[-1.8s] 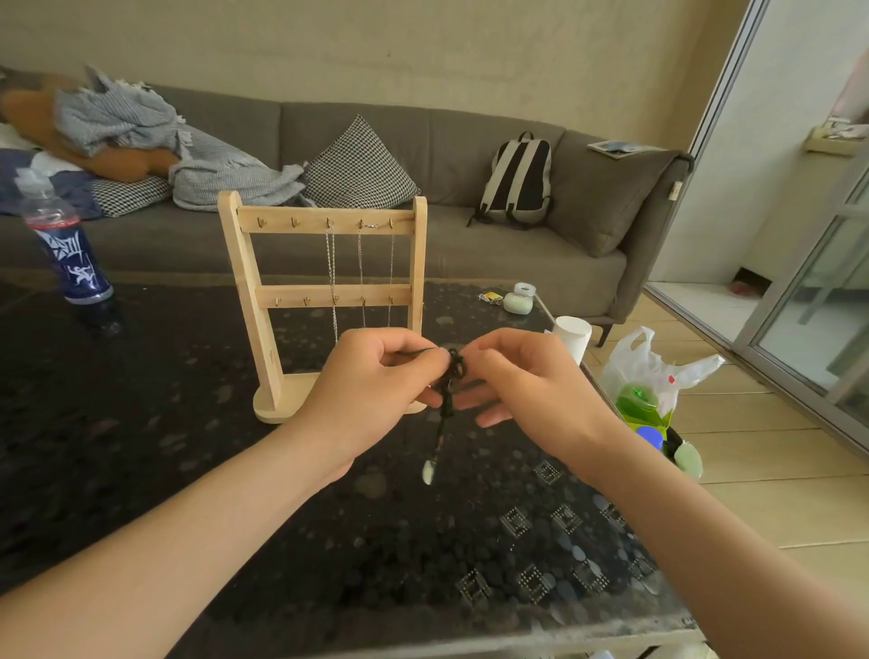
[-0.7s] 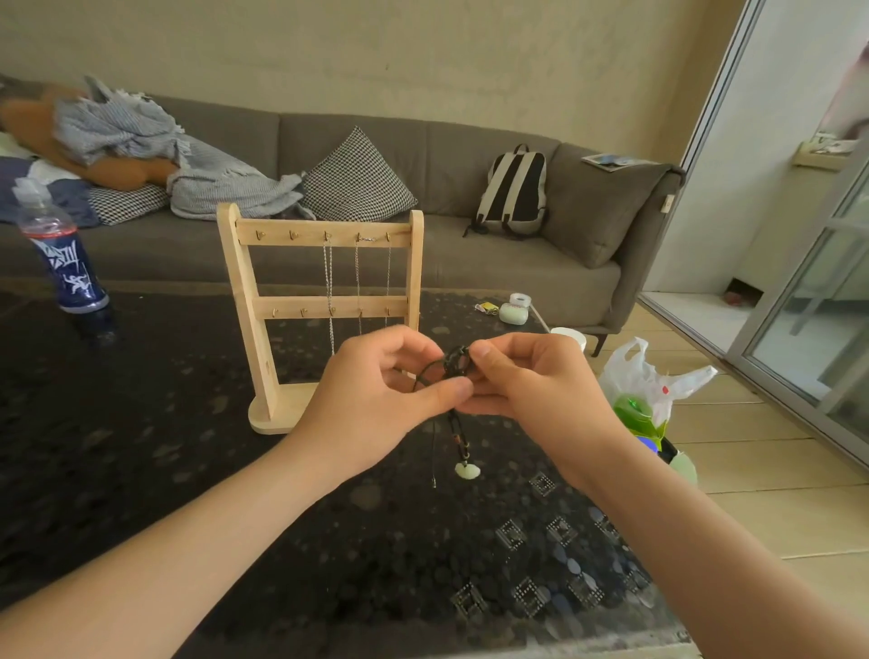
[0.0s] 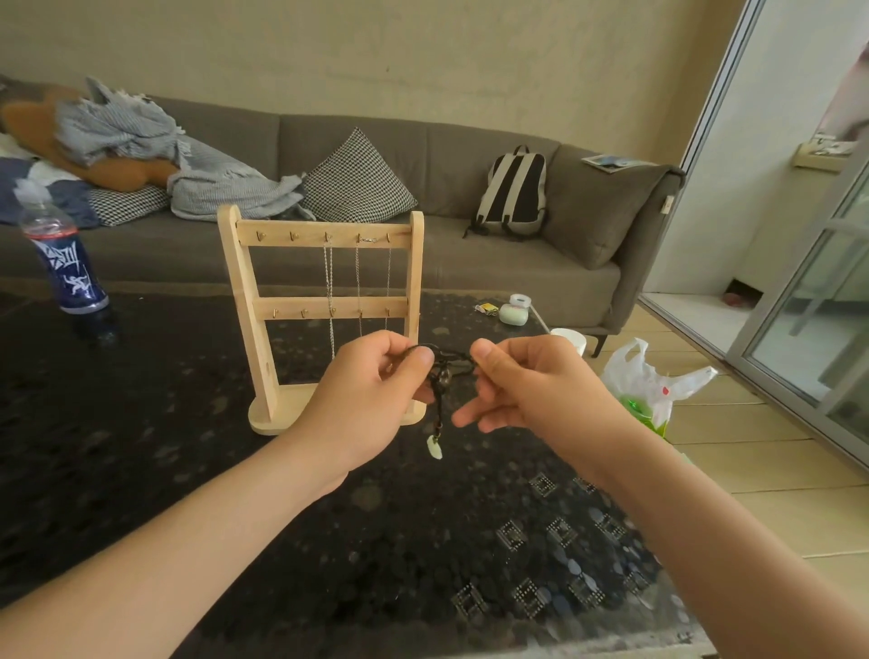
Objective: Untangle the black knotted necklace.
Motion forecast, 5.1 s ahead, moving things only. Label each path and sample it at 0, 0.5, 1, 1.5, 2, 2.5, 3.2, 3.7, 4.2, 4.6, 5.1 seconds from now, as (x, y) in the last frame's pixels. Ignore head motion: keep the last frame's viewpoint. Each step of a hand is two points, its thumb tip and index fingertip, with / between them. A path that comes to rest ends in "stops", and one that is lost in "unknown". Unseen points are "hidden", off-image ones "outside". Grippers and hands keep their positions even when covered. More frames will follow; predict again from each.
black cord necklace with pale pendant: (441, 375) (443, 375) (445, 377) (445, 375) (453, 377) (450, 376) (460, 378) (455, 371) (430, 366) (441, 376) (446, 381)
left hand: (425, 348)/(434, 355) (427, 356)/(440, 359) (438, 369)/(450, 366) (438, 358)/(451, 358) (436, 353)/(459, 366) (437, 363)/(458, 371) (443, 355)/(461, 361) (447, 355)/(460, 356) (412, 354)/(429, 362) (429, 357)/(443, 370) (430, 357)/(452, 375)
right hand: (479, 347)/(484, 387) (484, 355)/(464, 367) (464, 366)/(456, 376) (464, 365)/(454, 378) (484, 354)/(487, 348) (468, 369)/(462, 367) (475, 352)/(467, 368) (471, 351)/(466, 373) (484, 347)/(477, 358) (488, 350)/(481, 327) (474, 362)/(464, 372)

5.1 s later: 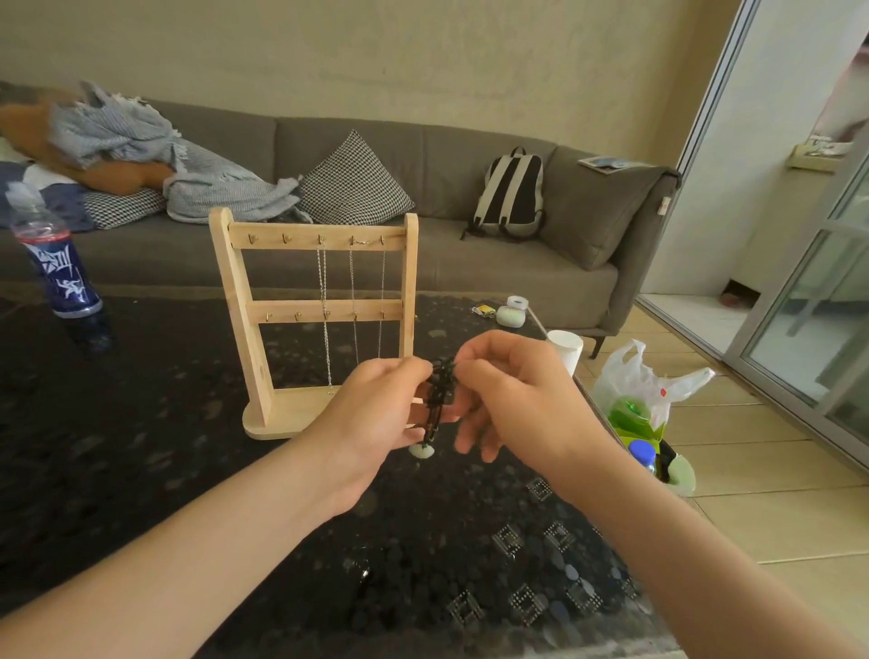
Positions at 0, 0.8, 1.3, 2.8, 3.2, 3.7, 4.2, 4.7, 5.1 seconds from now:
black cord necklace with pale pendant: (440, 385) (432, 392) (444, 377) (448, 376) (443, 382) (443, 390) (440, 392) (444, 403) (453, 401)
left hand: (424, 360)/(446, 378) (424, 357)/(432, 359) (441, 384)/(438, 344) (421, 340)/(434, 367) (428, 335)/(441, 378) (431, 367)/(446, 385) (434, 363)/(448, 375) (442, 374)/(452, 394) (433, 390)/(443, 414)
right hand: (469, 366)/(458, 375) (476, 353)/(476, 356) (465, 360)/(456, 363) (471, 348)/(455, 368) (460, 363)/(451, 380) (455, 398)/(459, 389) (458, 393)/(458, 380) (466, 380)/(454, 385) (491, 343)/(480, 363)

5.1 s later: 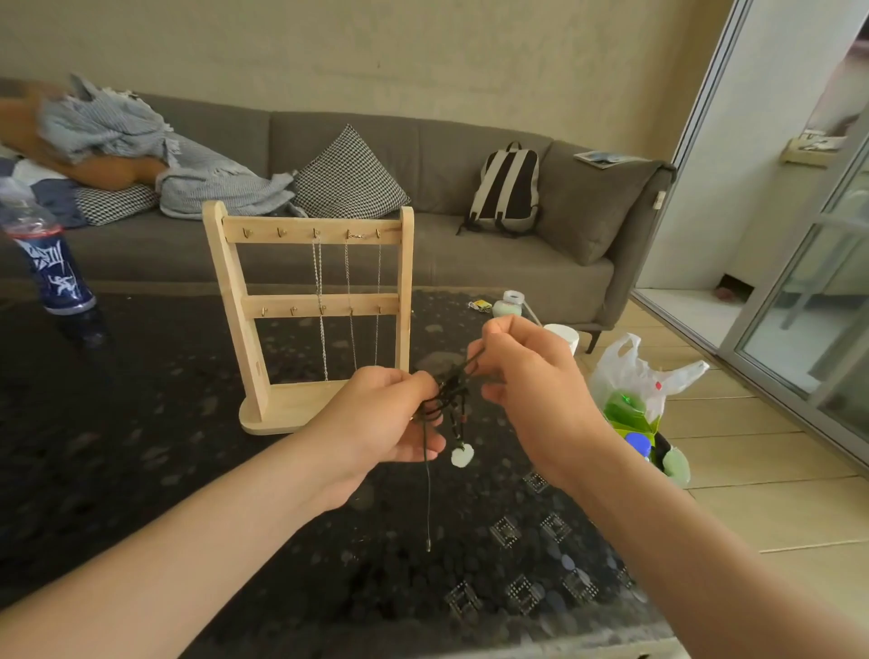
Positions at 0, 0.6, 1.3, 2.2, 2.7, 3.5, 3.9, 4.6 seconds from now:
black cord necklace with pale pendant: (449, 394) (444, 405) (433, 390) (446, 394) (422, 407) (413, 396) (433, 389) (438, 396)
left hand: (429, 383)/(439, 408) (436, 383)/(448, 398) (427, 367)/(435, 362) (420, 379)/(442, 400) (422, 377)/(440, 404) (401, 363)/(422, 384) (415, 354)/(432, 375) (433, 363)/(447, 374)
right hand: (487, 336)/(477, 355) (506, 328)/(497, 304) (446, 378)/(448, 381) (489, 365)/(471, 370) (433, 395)/(439, 401) (499, 381)/(481, 383) (460, 405)/(438, 398) (460, 390)/(462, 394)

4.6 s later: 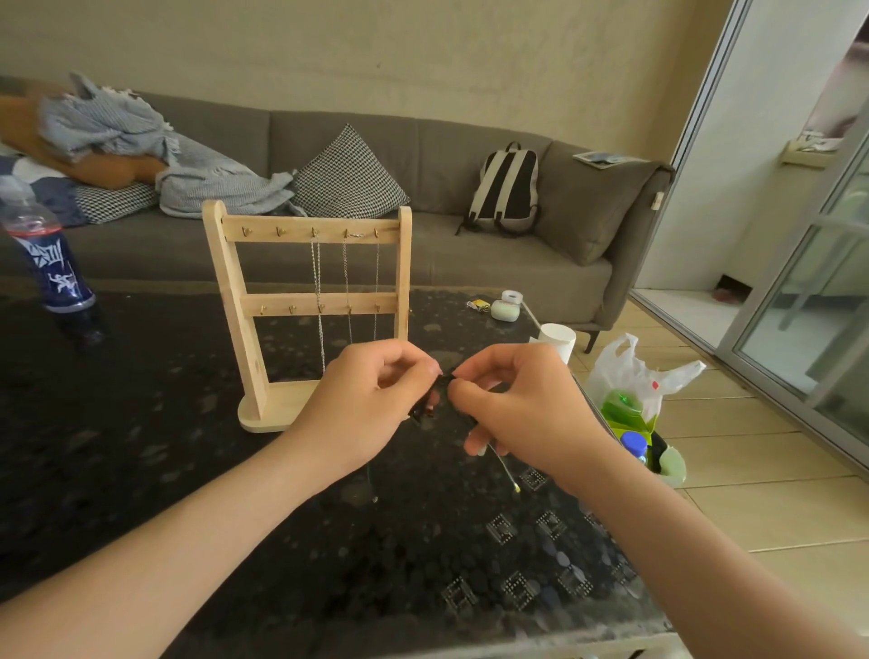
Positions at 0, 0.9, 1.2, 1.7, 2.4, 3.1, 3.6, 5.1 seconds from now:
black cord necklace with pale pendant: (434, 394) (435, 402) (441, 401) (433, 394) (447, 385) (446, 381) (439, 377) (442, 397)
left hand: (430, 361)/(444, 372) (427, 374)/(434, 376) (436, 379)/(441, 374) (416, 367)/(429, 375) (418, 380)/(435, 383) (425, 349)/(435, 359) (421, 334)/(429, 341) (424, 349)/(418, 371)
right hand: (457, 388)/(458, 393) (451, 384)/(442, 392) (457, 371)/(448, 384) (450, 380)/(441, 381) (465, 360)/(453, 373) (477, 374)/(467, 386) (443, 382)/(438, 379) (453, 352)/(454, 385)

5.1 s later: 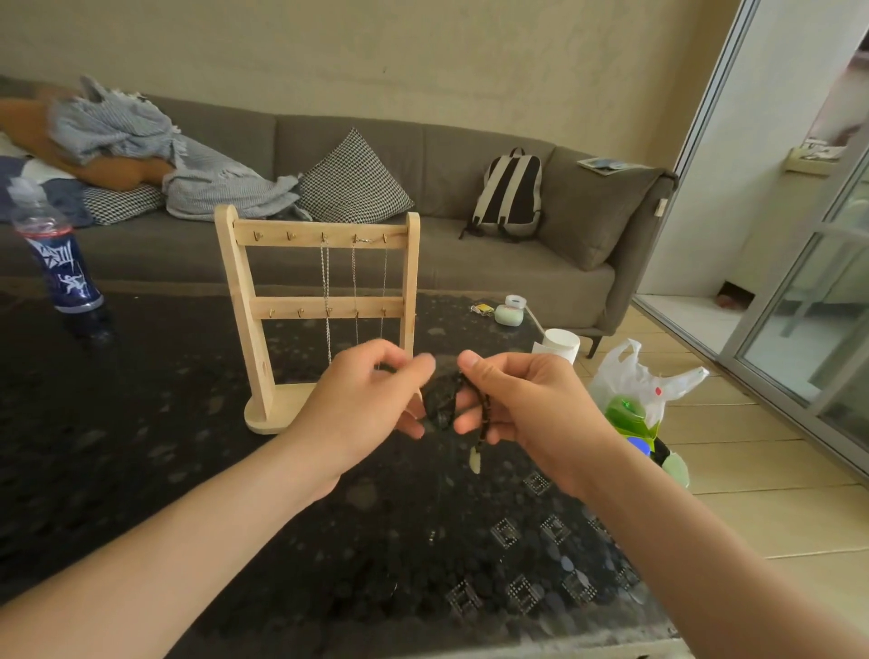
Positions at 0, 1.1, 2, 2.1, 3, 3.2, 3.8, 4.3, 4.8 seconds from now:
black cord necklace with pale pendant: (449, 401) (458, 398) (440, 385) (438, 386) (443, 410) (465, 392) (482, 403) (463, 405) (422, 399)
left hand: (432, 354)/(425, 375) (452, 388)/(456, 378) (408, 350)/(410, 347) (407, 351)/(409, 347) (416, 378)/(423, 365) (434, 386)/(431, 383) (477, 412)/(481, 399) (460, 384)/(468, 411) (427, 374)/(440, 393)
right hand: (461, 357)/(461, 389) (469, 378)/(467, 402) (476, 399)/(481, 430) (478, 397)/(485, 426) (492, 390)/(485, 403) (522, 370)/(511, 381) (501, 367)/(499, 387) (473, 374)/(459, 371) (436, 395)/(428, 390)

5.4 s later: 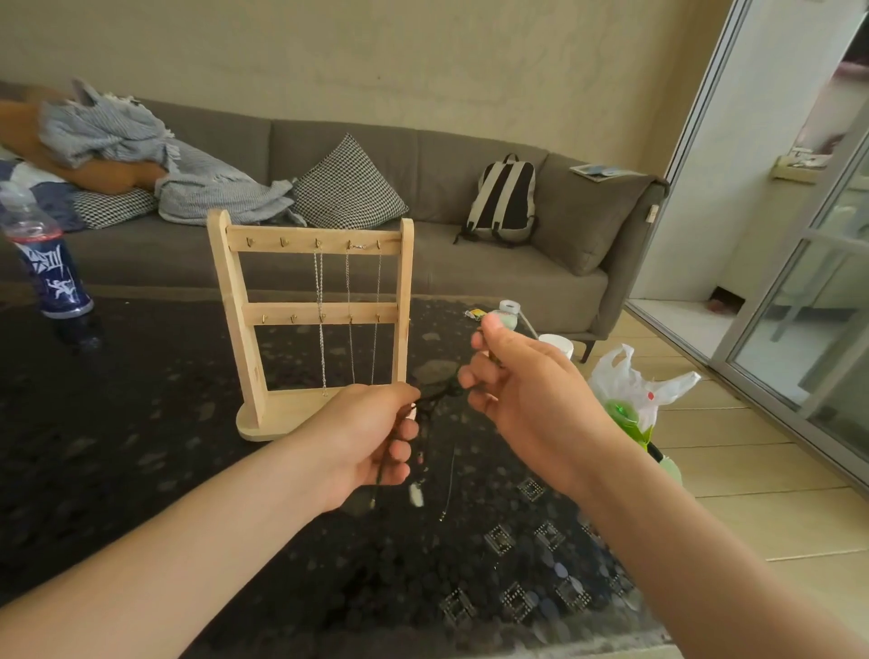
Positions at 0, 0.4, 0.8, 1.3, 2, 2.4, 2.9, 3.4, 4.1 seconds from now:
black cord necklace with pale pendant: (429, 401) (435, 403) (444, 402) (456, 424) (466, 414) (464, 394) (453, 394) (433, 386) (440, 387)
left hand: (416, 394)/(418, 414) (405, 404)/(406, 422) (411, 406)/(411, 430) (456, 368)/(479, 394) (474, 357)/(492, 376) (470, 351)/(490, 351) (443, 353)/(464, 367) (422, 345)/(439, 353) (415, 341)/(438, 346)
right hand: (485, 319)/(468, 351) (522, 327)/(503, 319) (521, 331)/(528, 317) (522, 310)/(503, 293) (484, 297)/(466, 289) (520, 285)/(505, 283) (469, 311)/(455, 318) (510, 315)/(515, 332) (482, 363)/(507, 374)

